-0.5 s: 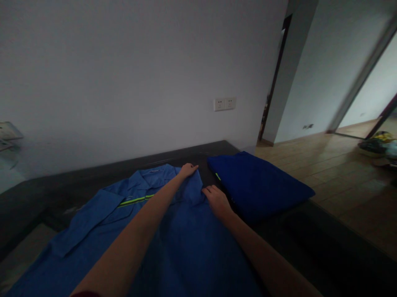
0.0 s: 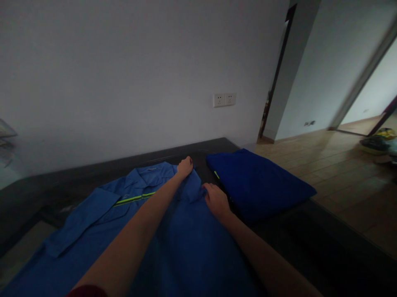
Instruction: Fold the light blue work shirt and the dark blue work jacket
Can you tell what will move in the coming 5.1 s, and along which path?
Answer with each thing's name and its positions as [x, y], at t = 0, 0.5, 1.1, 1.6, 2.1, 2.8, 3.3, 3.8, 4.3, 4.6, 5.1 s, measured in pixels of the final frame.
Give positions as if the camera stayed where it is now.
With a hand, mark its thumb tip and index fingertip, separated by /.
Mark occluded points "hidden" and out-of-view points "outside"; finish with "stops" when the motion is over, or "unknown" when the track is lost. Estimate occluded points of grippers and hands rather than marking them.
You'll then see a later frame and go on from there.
light blue work shirt: [149, 238] [151, 238] [147, 241] [145, 234] [144, 233] [144, 234] [138, 233] [142, 237] [147, 236] [149, 233] [147, 232]
left hand: [192, 164]/[192, 162] [188, 166]/[184, 170] [191, 178]/[194, 172] [211, 210]/[213, 195] [211, 210]/[212, 195] [211, 209]/[211, 195] [200, 195]/[200, 184] [202, 206]/[203, 189] [187, 172]/[187, 167] [194, 166]/[192, 163] [195, 165]/[197, 162]
right hand: [209, 193]/[202, 190] [206, 190]/[203, 191] [212, 184]/[204, 183] [194, 167]/[193, 167] [189, 161]/[190, 161] [189, 167]/[188, 167] [195, 163]/[193, 164] [209, 193]/[204, 190] [204, 197]/[199, 194] [201, 201]/[197, 200] [204, 195]/[201, 195]

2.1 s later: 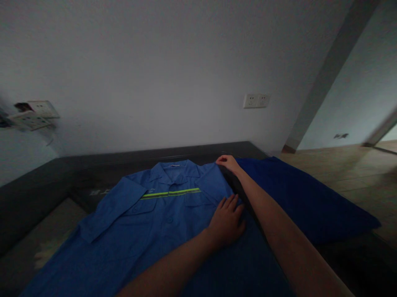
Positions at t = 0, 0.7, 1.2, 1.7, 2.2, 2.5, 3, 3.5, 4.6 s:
light blue work shirt: [170, 233] [169, 233] [167, 233] [169, 238] [174, 237] [175, 234] [173, 233] [174, 233] [176, 243]
left hand: [246, 222]/[245, 205] [246, 222]/[245, 205] [234, 203]/[232, 190] [235, 216]/[234, 196] [214, 175]/[213, 169] [220, 169]/[216, 165] [221, 168]/[222, 165] [223, 166]/[225, 164] [235, 211]/[238, 189]
right hand: [216, 163]/[217, 163] [213, 168]/[213, 169] [225, 166]/[222, 167] [240, 202]/[234, 197] [236, 206]/[230, 201] [233, 209]/[228, 207] [238, 204]/[232, 202] [233, 213]/[228, 213] [242, 196]/[239, 196]

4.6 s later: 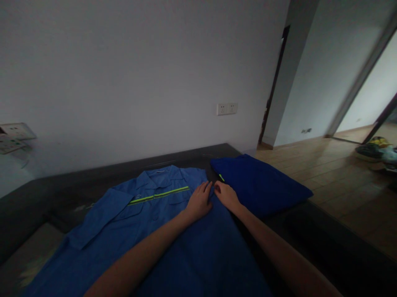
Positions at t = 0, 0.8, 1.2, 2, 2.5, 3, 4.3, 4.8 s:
left hand: [210, 201]/[212, 183] [207, 189]/[206, 185] [195, 174]/[193, 174] [189, 177]/[190, 172] [195, 169]/[195, 166] [190, 171]/[193, 166] [202, 182]/[196, 174] [194, 176]/[195, 172]
right hand: [215, 189]/[214, 190] [215, 191]/[213, 189] [215, 188]/[212, 187] [217, 198]/[210, 196] [212, 203]/[206, 199] [212, 202]/[205, 199] [215, 202]/[205, 197] [220, 196]/[210, 183]

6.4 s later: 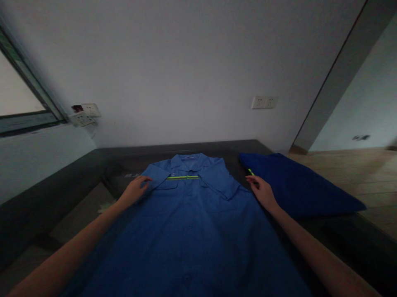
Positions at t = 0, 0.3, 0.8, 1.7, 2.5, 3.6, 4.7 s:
light blue work shirt: [186, 219] [186, 219] [192, 211] [190, 209] [190, 208] [194, 208] [195, 209]
left hand: [148, 183]/[153, 181] [185, 178]/[190, 175] [218, 165]/[216, 162] [228, 160]/[227, 158] [227, 160]/[226, 156] [246, 186]/[250, 169] [236, 175]/[238, 174]
right hand: [252, 183]/[246, 177] [245, 187]/[238, 182] [240, 188]/[233, 181] [249, 179]/[241, 176] [248, 186]/[239, 182] [254, 176]/[245, 172] [252, 184]/[242, 177]

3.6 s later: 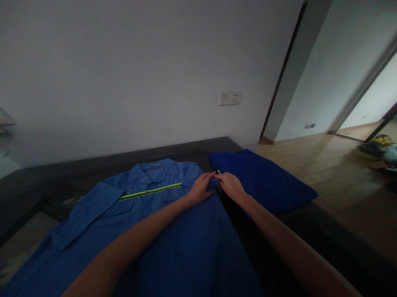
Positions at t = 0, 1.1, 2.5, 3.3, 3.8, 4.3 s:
left hand: [214, 191]/[217, 173] [202, 182]/[205, 179] unknown
right hand: [221, 180]/[212, 176] [218, 190]/[208, 183] [201, 204]/[202, 190] [202, 202]/[206, 188] [202, 203]/[203, 190] [201, 203]/[203, 191]

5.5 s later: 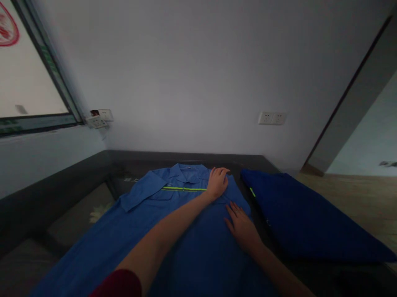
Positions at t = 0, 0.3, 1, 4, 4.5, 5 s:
light blue work shirt: [179, 229] [179, 229] [179, 229] [213, 240] [224, 244] [226, 245]
left hand: [225, 178]/[230, 172] [161, 180]/[167, 179] [19, 277]/[42, 265] unknown
right hand: [225, 218]/[226, 206] [225, 219]/[226, 206] [229, 202]/[229, 194] [218, 180]/[214, 169] [233, 191]/[229, 182] [238, 192]/[233, 188]

